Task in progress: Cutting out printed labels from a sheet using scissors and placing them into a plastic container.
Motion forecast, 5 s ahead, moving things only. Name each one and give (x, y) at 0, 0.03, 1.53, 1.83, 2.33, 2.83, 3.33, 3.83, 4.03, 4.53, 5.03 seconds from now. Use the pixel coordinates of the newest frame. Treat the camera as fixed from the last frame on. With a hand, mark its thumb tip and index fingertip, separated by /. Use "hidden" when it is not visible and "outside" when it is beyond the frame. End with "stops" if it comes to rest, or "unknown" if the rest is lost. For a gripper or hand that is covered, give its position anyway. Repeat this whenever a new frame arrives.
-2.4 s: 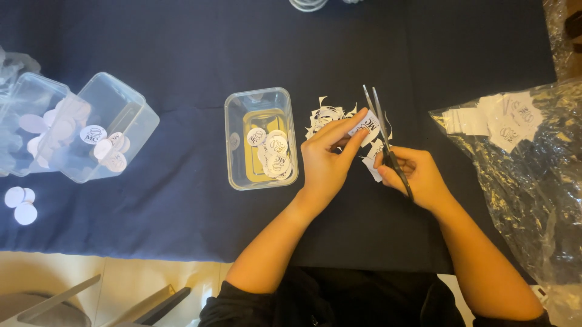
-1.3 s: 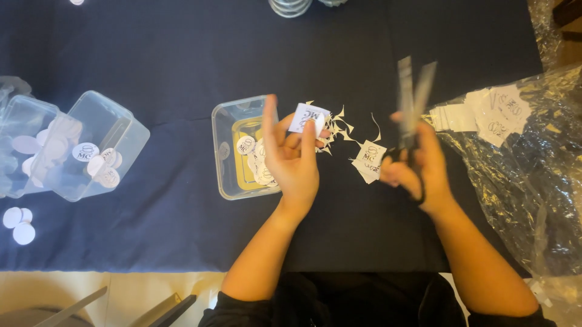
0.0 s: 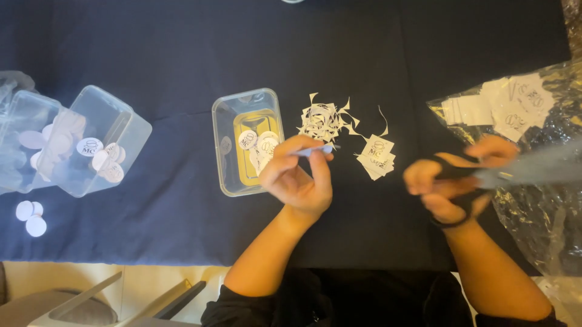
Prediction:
black-handled scissors: (486, 178) (478, 175) (370, 155) (368, 154) (364, 158) (368, 156) (376, 148) (378, 147) (378, 147) (380, 145) (384, 139)
white paper label with MC logo: (315, 150) (315, 147) (342, 119) (338, 119) (323, 108) (326, 109) (354, 127) (356, 134) (356, 135) (354, 134) (355, 123)
left hand: (316, 151)/(293, 163) (317, 149)/(295, 161) (341, 125)/(339, 113) (335, 123)/(330, 110) (321, 115)/(311, 98) (323, 115)/(314, 99) (349, 127)/(353, 123) (347, 133)/(357, 127) (346, 133)/(358, 129) (344, 132)/(355, 127) (349, 127)/(330, 102)
right hand: (429, 205)/(473, 162) (420, 200)/(461, 156) (354, 180)/(353, 176) (356, 180)/(352, 177) (371, 187)/(371, 200) (365, 184)/(372, 196) (363, 174)/(363, 176) (367, 174)/(367, 171) (367, 174)/(368, 171) (371, 171)/(370, 166) (370, 166)/(373, 162)

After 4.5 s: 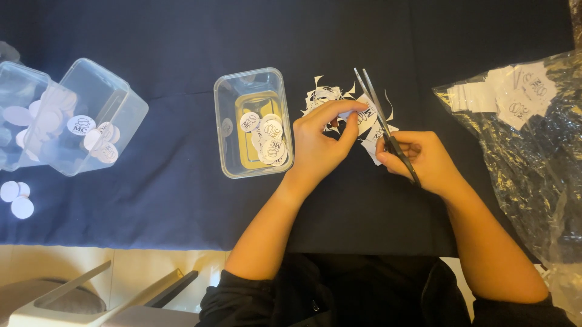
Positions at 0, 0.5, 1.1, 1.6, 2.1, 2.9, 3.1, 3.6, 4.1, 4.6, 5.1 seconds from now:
white paper label with MC logo: (364, 114) (364, 104) (371, 103) (369, 102) (366, 101) (367, 102) (365, 101) (367, 102) (368, 103) (366, 102) (364, 99)
left hand: (353, 112)/(365, 106) (359, 107)/(339, 81) (366, 113)/(350, 90) (362, 111)/(349, 89) (358, 108)/(346, 87) (358, 107)/(348, 84) (354, 105)/(343, 83) (363, 114)/(351, 90) (364, 116)/(351, 91) (362, 113)/(350, 88) (359, 108)/(347, 88)

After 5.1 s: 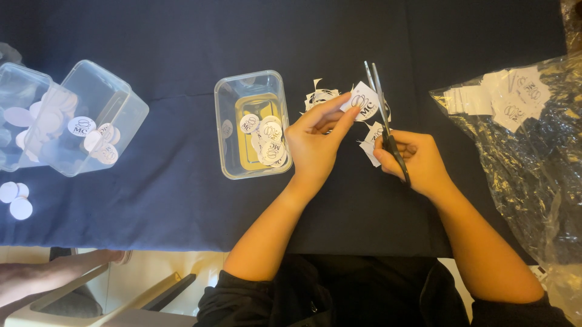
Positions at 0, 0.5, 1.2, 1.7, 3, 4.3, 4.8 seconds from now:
white paper label with MC logo: (362, 102) (367, 106) (365, 108) (366, 109) (363, 111) (370, 110) (368, 108)
left hand: (358, 111)/(346, 91) (361, 114)/(352, 94) (356, 109)/(352, 93) (357, 112)/(353, 94) (355, 110)/(351, 94) (368, 117)/(353, 97) (366, 115)/(353, 95)

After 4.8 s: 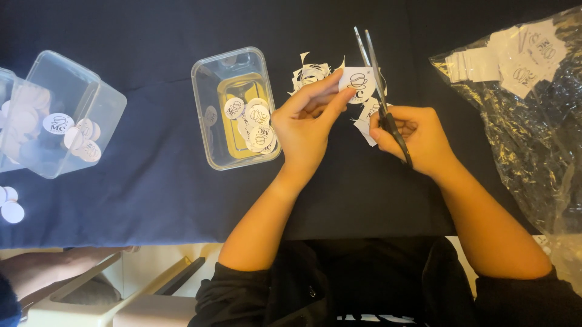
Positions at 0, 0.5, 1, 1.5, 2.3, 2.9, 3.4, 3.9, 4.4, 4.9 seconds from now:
left hand: (356, 92)/(340, 70) (349, 93)/(340, 71) (353, 91)/(342, 70) (349, 88)/(339, 69) (350, 89)/(343, 74) (350, 93)/(333, 58) (353, 95)/(343, 69) stops
right hand: (367, 131)/(370, 127) (370, 136)/(377, 142) (367, 133)/(368, 131) (365, 132)/(369, 129) (369, 133)/(372, 130) (369, 132)/(375, 136) (366, 130)/(368, 127) (368, 130)/(372, 127) (366, 132)/(366, 129) (365, 134)/(366, 131)

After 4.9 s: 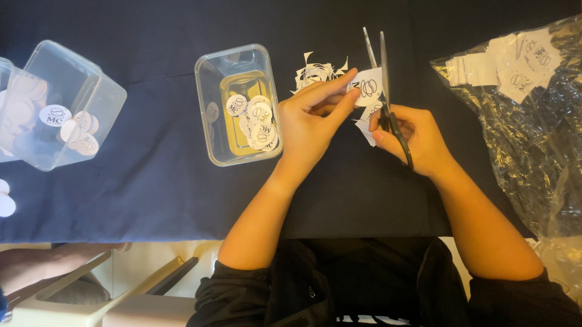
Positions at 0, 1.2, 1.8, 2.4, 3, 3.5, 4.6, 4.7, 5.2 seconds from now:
white paper label with MC logo: (366, 87) (359, 84) (365, 88) (363, 86) (360, 85) (357, 84) (356, 94) (355, 94) (352, 98)
left hand: (355, 93)/(350, 70) (349, 84)/(342, 67) (356, 92)/(349, 75) (356, 90)/(346, 74) (351, 87)/(345, 71) (346, 83)/(343, 68) (348, 86)/(348, 76) stops
right hand: (367, 133)/(368, 130) (365, 133)/(368, 131) (362, 135)/(361, 134) (364, 132)/(364, 133) (367, 131)/(367, 130) (366, 134)/(368, 131) (370, 137)/(372, 133) (372, 136)/(374, 132) (373, 138)/(379, 139)

